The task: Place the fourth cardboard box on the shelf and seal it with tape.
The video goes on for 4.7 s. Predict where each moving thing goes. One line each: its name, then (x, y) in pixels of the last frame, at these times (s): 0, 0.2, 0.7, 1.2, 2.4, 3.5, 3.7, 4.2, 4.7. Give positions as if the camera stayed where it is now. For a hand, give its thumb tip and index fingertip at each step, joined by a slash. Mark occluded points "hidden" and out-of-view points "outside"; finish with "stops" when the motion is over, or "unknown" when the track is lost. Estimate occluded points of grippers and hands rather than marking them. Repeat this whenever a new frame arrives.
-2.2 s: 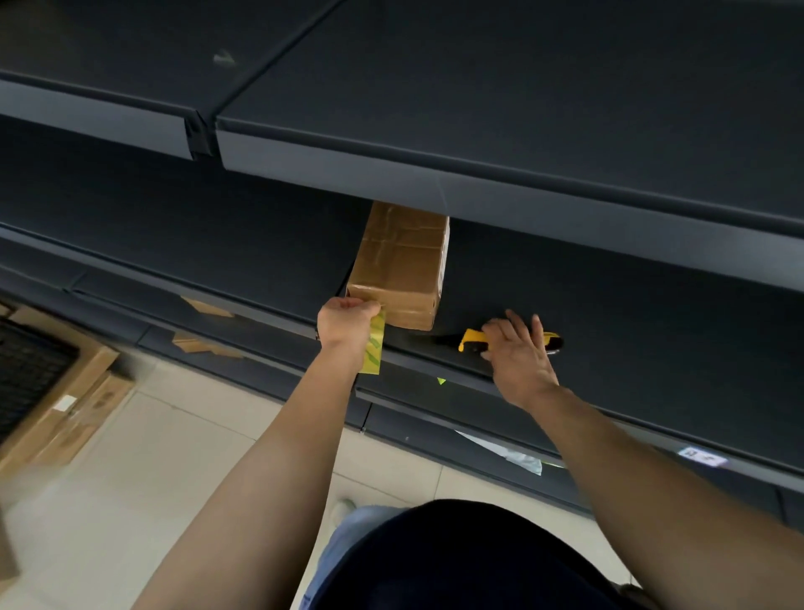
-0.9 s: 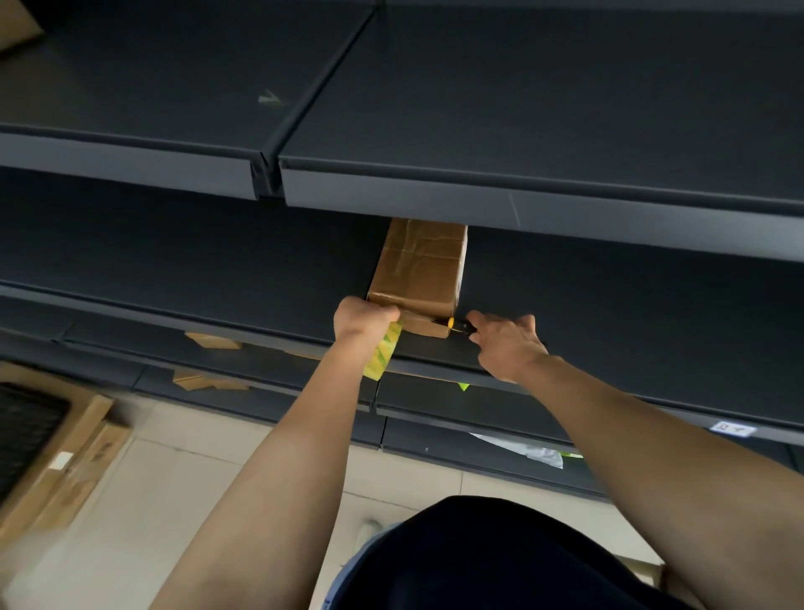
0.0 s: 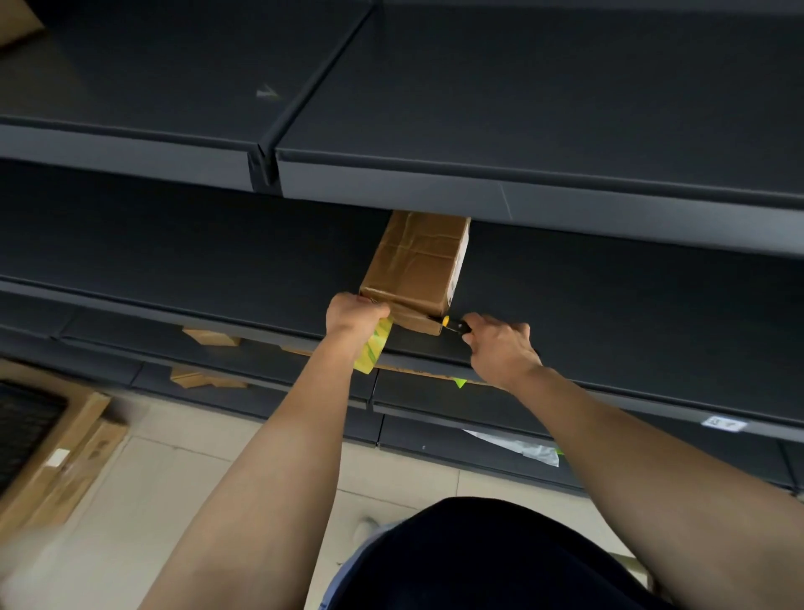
small brown cardboard box: (417, 268) (417, 268) (417, 268) (417, 268) (417, 268) (417, 268) (417, 268) (387, 251) (384, 251)
yellow and black utility knife: (477, 332) (477, 330) (466, 326) (459, 322) (495, 349) (533, 327) stops
yellowish roll of packing tape: (372, 345) (372, 344) (368, 341) (364, 339) (333, 338) (410, 340) (404, 327) (454, 340) (442, 316)
left hand: (389, 309)/(379, 311) (390, 310)/(380, 313) (387, 306)/(376, 305) (384, 305)/(370, 302) (355, 303)/(344, 306) (408, 296)/(401, 302) (401, 279)/(397, 292) (423, 287)/(417, 297) (410, 288)/(416, 289)
right hand: (473, 332)/(465, 325) (475, 331)/(467, 323) (463, 331)/(458, 325) (458, 326)/(458, 321) (484, 348)/(489, 340) (406, 314)/(410, 316) (401, 291)/(429, 259) (446, 293)/(438, 288) (412, 287)/(436, 292)

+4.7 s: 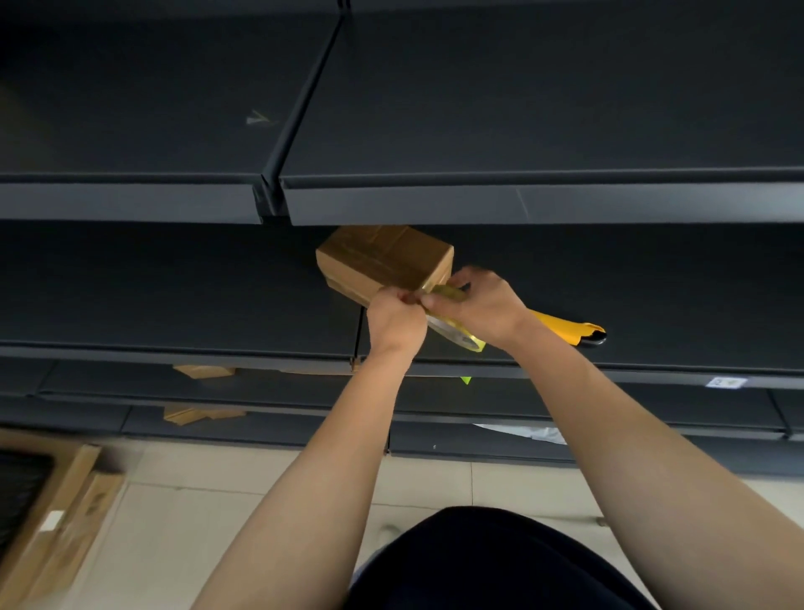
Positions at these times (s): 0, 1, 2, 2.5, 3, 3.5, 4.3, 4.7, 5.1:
small brown cardboard box: (384, 262) (395, 279) (388, 289) (389, 293) (393, 294) (399, 298) (396, 296) (401, 299) (438, 302)
yellowish roll of packing tape: (452, 319) (451, 319) (490, 302) (479, 321) (475, 331) (476, 346) (478, 360) (488, 390) (513, 370)
left hand: (416, 296)/(420, 296) (347, 247)/(350, 258) (313, 253)/(310, 259) (325, 267)/(319, 263) (313, 260)/(319, 258) (362, 283)/(351, 277) (443, 319)/(388, 288) (455, 327)/(392, 287) (461, 294)/(431, 300)
right hand: (421, 296)/(442, 296) (421, 286)/(430, 297) (449, 269)/(480, 289) (442, 290)/(472, 312) (443, 298)/(475, 317) (442, 314)/(466, 338) (459, 334)/(473, 359) (458, 355)/(495, 381) (475, 329)/(509, 354)

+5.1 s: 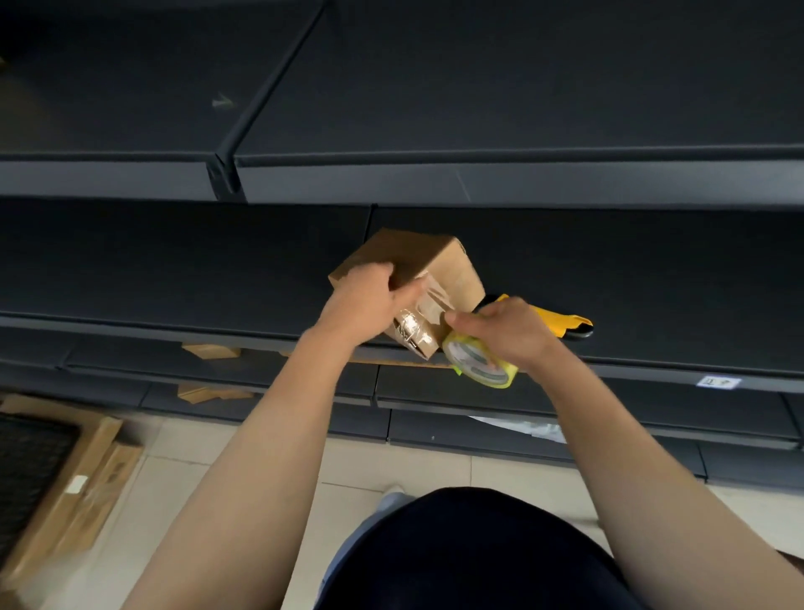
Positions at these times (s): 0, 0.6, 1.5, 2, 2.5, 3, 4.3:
small brown cardboard box: (411, 287) (407, 269) (386, 276) (367, 285) (371, 300) (378, 305) (412, 298)
yellowish roll of packing tape: (480, 356) (465, 324) (429, 344) (414, 328) (446, 356) (437, 374) (471, 376)
left hand: (430, 279)/(406, 285) (406, 220)/(377, 255) (370, 215)/(345, 228) (366, 252)/(324, 248) (335, 253)/(317, 275) (343, 267)/(330, 270) (416, 283)/(398, 280)
right hand: (445, 314)/(477, 340) (426, 275)/(464, 338) (401, 292)/(421, 336) (369, 277)/(408, 321) (411, 312)/(455, 362) (403, 329)/(436, 380) (437, 318)/(459, 365)

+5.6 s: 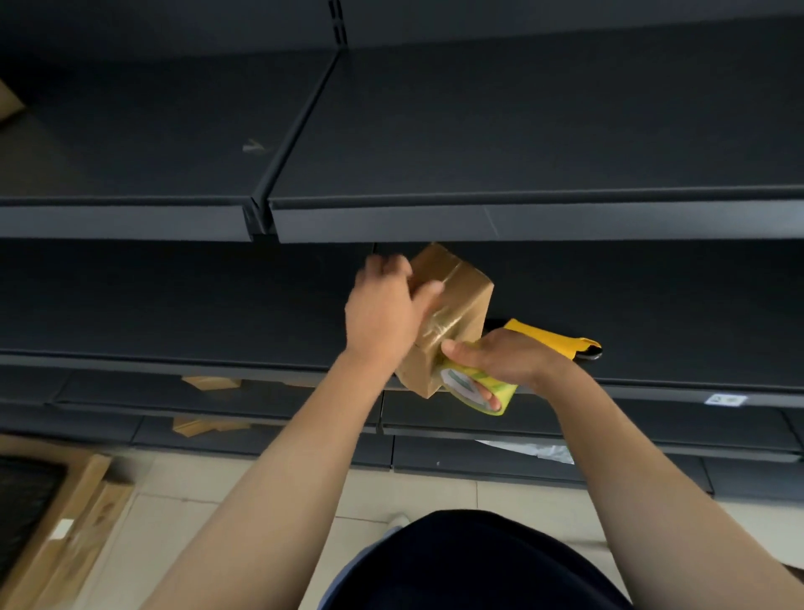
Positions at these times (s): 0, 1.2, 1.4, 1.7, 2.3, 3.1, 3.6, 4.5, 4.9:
small brown cardboard box: (437, 317) (419, 338) (418, 338) (419, 347) (419, 353) (411, 358) stops
yellow and black utility knife: (545, 338) (545, 338) (545, 338) (545, 338) (545, 338) (545, 338) (535, 324) (493, 338) (494, 355)
yellowish roll of packing tape: (477, 384) (383, 306) (377, 314) (374, 321) (406, 309) (365, 339) (364, 345) (372, 333) (371, 330)
left hand: (444, 280)/(401, 267) (359, 298)/(359, 305) (349, 273)/(343, 309) (382, 283)/(385, 306) (443, 270)/(430, 280) (390, 304)/(388, 323) (377, 307)/(382, 323) (378, 302)/(385, 311) (379, 295)/(382, 307)
right hand: (439, 336)/(483, 387) (373, 296)/(380, 307) (361, 309)/(373, 326) (346, 327)/(361, 337) (423, 343)/(465, 302) (446, 323)/(467, 293) (531, 325)/(543, 325) (471, 323)/(484, 345) (471, 335)/(482, 356)

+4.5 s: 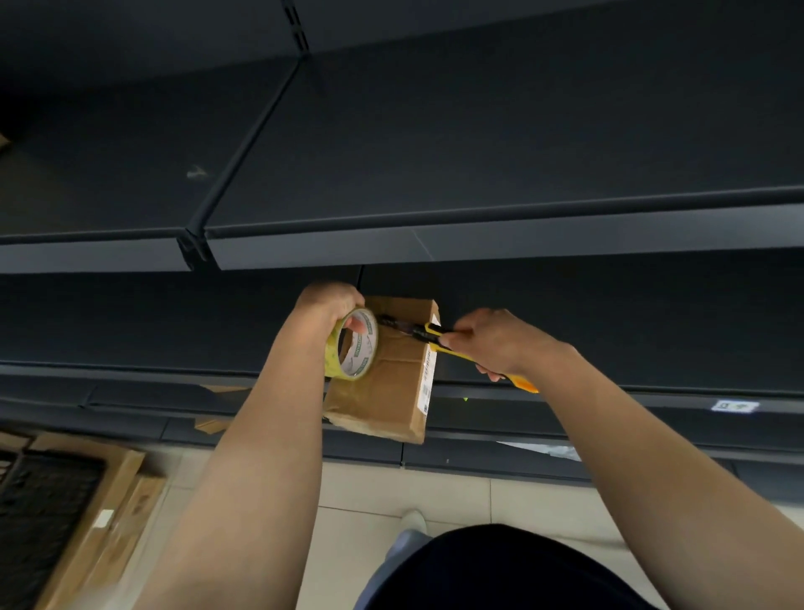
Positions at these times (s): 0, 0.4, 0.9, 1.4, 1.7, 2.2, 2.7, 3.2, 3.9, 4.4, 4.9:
small brown cardboard box: (384, 367) (384, 367) (384, 367) (384, 367) (384, 367) (373, 372) (382, 329) (385, 332) (385, 332) (385, 332) (387, 325)
yellow and black utility knife: (465, 350) (465, 367) (434, 346) (473, 349) (512, 328) (496, 334) stops
yellowish roll of packing tape: (350, 343) (350, 340) (345, 344) (343, 341) (347, 348) (336, 353) (291, 354) (345, 312) (578, 338) (586, 341) (593, 336)
left hand: (356, 312)/(363, 321) (357, 305)/(360, 317) (346, 316)/(355, 323) (351, 310)/(351, 317) (363, 312)/(356, 321) (349, 317)/(340, 322) (294, 307)/(292, 309) (325, 274)/(322, 293) (548, 350)/(546, 355) (561, 398)/(561, 396) (373, 326)/(361, 310)
right hand: (444, 333)/(459, 355) (444, 346)/(458, 367) (416, 326)/(431, 337) (461, 319)/(462, 337) (506, 339)/(518, 328) (392, 314)/(370, 286) (397, 275)/(391, 255) (298, 299)/(321, 303) (553, 362)/(540, 361) (595, 379)/(580, 356) (483, 339)/(485, 364)

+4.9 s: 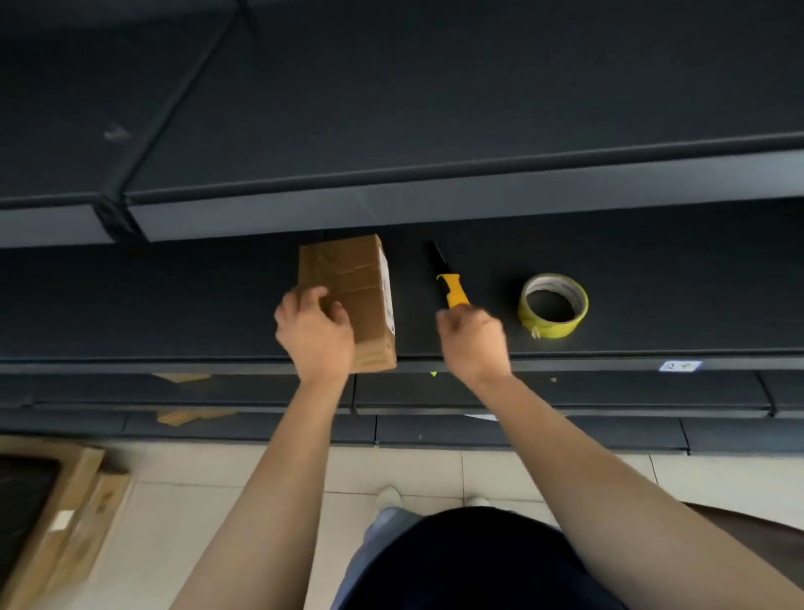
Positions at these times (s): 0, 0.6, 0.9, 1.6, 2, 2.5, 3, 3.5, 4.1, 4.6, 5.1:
small brown cardboard box: (348, 302) (360, 303) (367, 297) (365, 297) (363, 296) (348, 305) (343, 308) (349, 302) (368, 294) (364, 298) (341, 291)
left hand: (333, 303)/(320, 287) (344, 297)/(272, 292) (357, 288)/(294, 272) (317, 271)/(311, 294) (329, 272)/(313, 290) (277, 253)/(285, 281) (286, 276)/(278, 270) (323, 314)/(288, 261) (291, 317)/(287, 301) (348, 353)/(361, 333) (316, 358)/(322, 325)
right hand: (444, 312)/(447, 337) (379, 298)/(454, 282) (361, 297)/(415, 308) (400, 292)/(418, 302) (395, 292)/(408, 308) (396, 274)/(411, 287) (378, 281)/(425, 285) (337, 322)/(417, 290) (406, 280)/(452, 275) (402, 313)/(389, 275) (331, 336)/(373, 281)

